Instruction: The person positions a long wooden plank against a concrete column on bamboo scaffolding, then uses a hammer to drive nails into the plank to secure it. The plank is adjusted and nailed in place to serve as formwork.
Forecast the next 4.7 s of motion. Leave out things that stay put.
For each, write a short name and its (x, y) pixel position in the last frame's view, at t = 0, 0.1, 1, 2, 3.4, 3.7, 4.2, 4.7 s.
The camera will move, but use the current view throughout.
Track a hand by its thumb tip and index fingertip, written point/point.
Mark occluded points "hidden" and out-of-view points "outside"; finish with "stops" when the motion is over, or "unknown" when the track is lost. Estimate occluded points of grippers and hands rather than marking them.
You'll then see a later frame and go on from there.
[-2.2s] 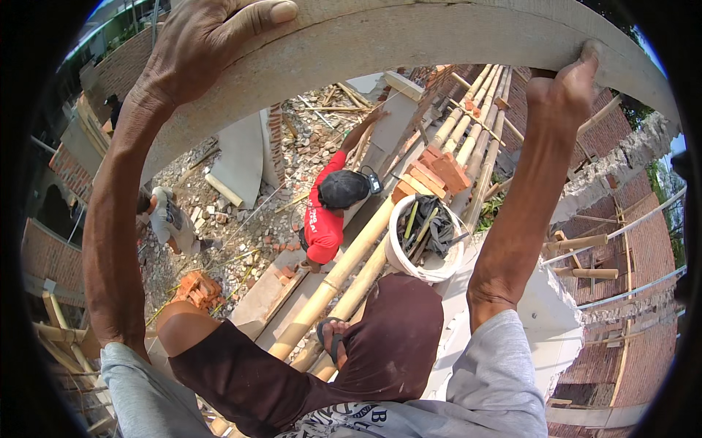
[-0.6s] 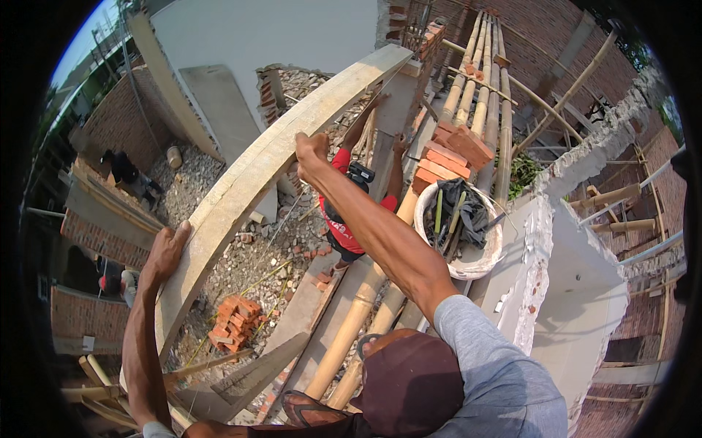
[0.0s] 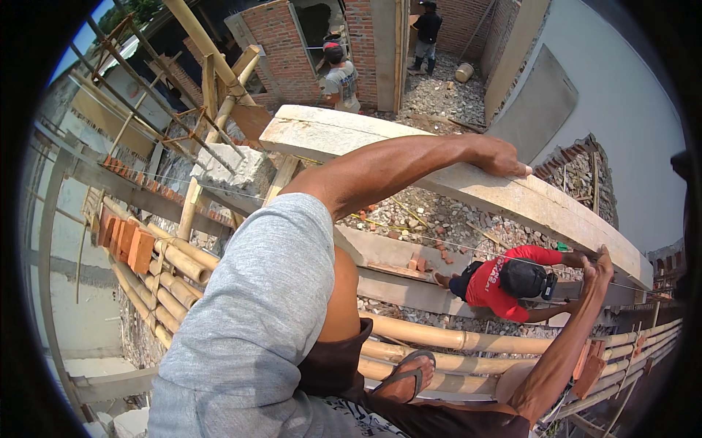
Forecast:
long wooden plank: (488, 184) (494, 188) (558, 218) (572, 222) (569, 220) stops
left hand: (531, 174)/(501, 170) (531, 173)/(500, 173) (509, 169)/(474, 160) (511, 165)/(480, 161) (508, 163)/(473, 155) (507, 163)/(472, 155) (508, 163)/(472, 153) (503, 160)/(470, 151)
right hand: (599, 231)/(592, 229) (606, 243)/(599, 244) (596, 258)/(590, 240) (591, 251)/(592, 239) stops

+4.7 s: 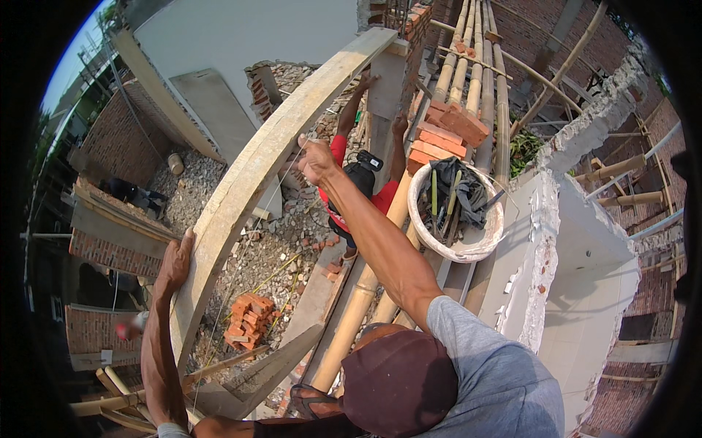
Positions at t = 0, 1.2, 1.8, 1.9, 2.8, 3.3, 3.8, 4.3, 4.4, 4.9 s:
long wooden plank: (254, 164) (252, 166) (250, 169) (250, 168) (245, 176) (243, 180) (244, 184) (244, 184) (244, 184) (257, 163)

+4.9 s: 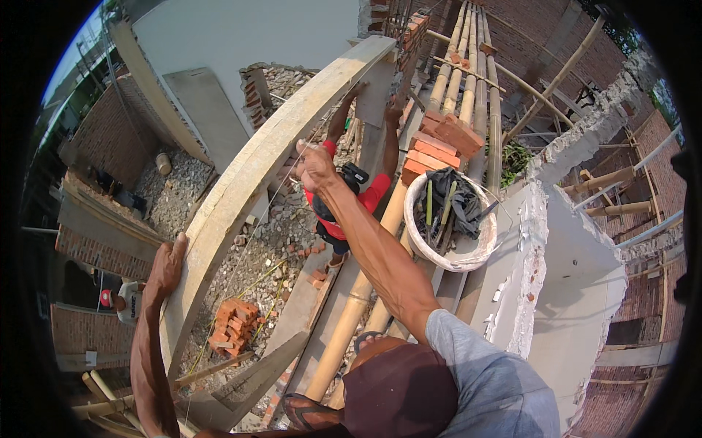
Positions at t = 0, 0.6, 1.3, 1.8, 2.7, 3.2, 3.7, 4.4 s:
long wooden plank: (252, 166) (263, 151) (257, 154) stops

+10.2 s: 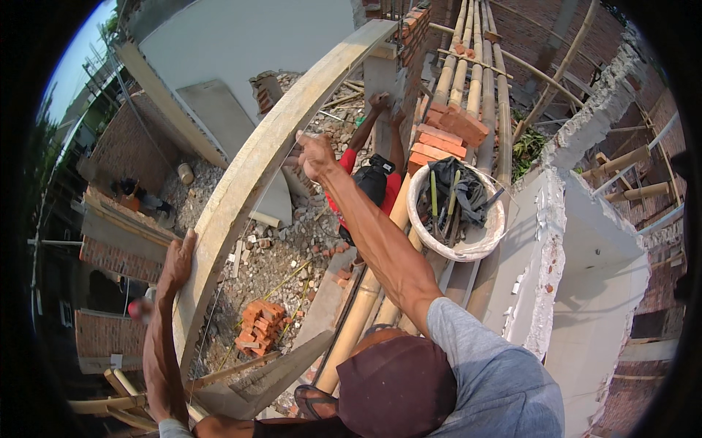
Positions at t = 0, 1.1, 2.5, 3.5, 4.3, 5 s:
right hand: (295, 130)/(289, 128) (300, 134)/(296, 128) (297, 138)/(291, 132) stops

